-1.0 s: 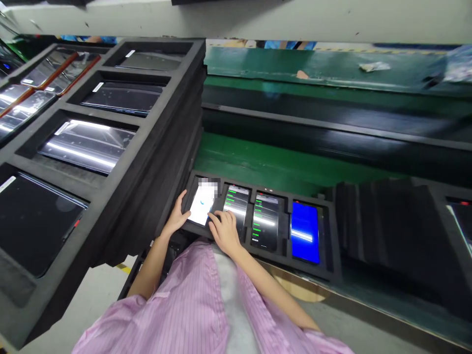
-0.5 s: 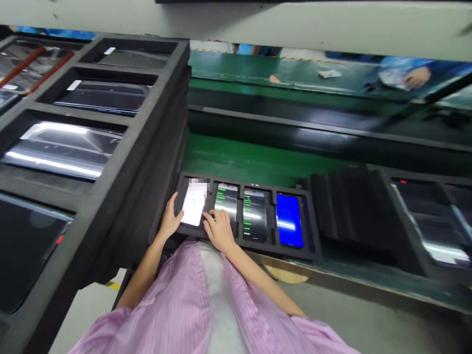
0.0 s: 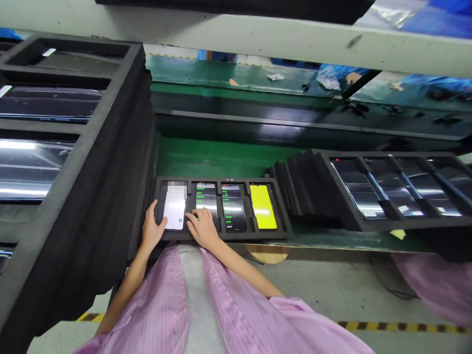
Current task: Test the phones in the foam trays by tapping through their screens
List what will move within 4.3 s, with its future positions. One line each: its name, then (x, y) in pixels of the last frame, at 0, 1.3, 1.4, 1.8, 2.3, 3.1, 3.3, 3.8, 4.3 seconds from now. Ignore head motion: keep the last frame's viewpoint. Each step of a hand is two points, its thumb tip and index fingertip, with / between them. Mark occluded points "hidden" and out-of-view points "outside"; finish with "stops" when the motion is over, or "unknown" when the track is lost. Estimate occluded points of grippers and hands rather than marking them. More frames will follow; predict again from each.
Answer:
black foam tray with four lit phones: (219, 208) (217, 210) (215, 212) (212, 215) (210, 217) (220, 211) (223, 211) stops
right hand: (188, 222)/(185, 215) (267, 205)/(261, 196) (266, 202)/(259, 194) (261, 204)/(254, 192) (262, 205)/(257, 203) (228, 218)/(224, 217) (191, 228)/(185, 223) (187, 225)/(183, 219) (188, 225)/(185, 218)

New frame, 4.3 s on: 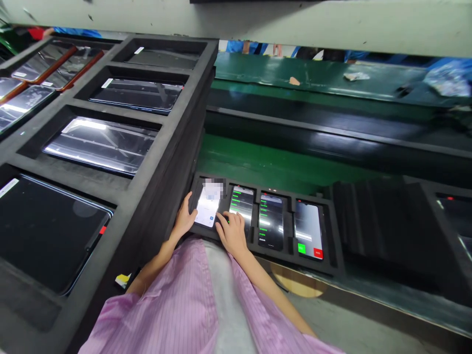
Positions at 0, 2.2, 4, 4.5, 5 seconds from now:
black foam tray with four lit phones: (261, 220) hidden outside hidden hidden

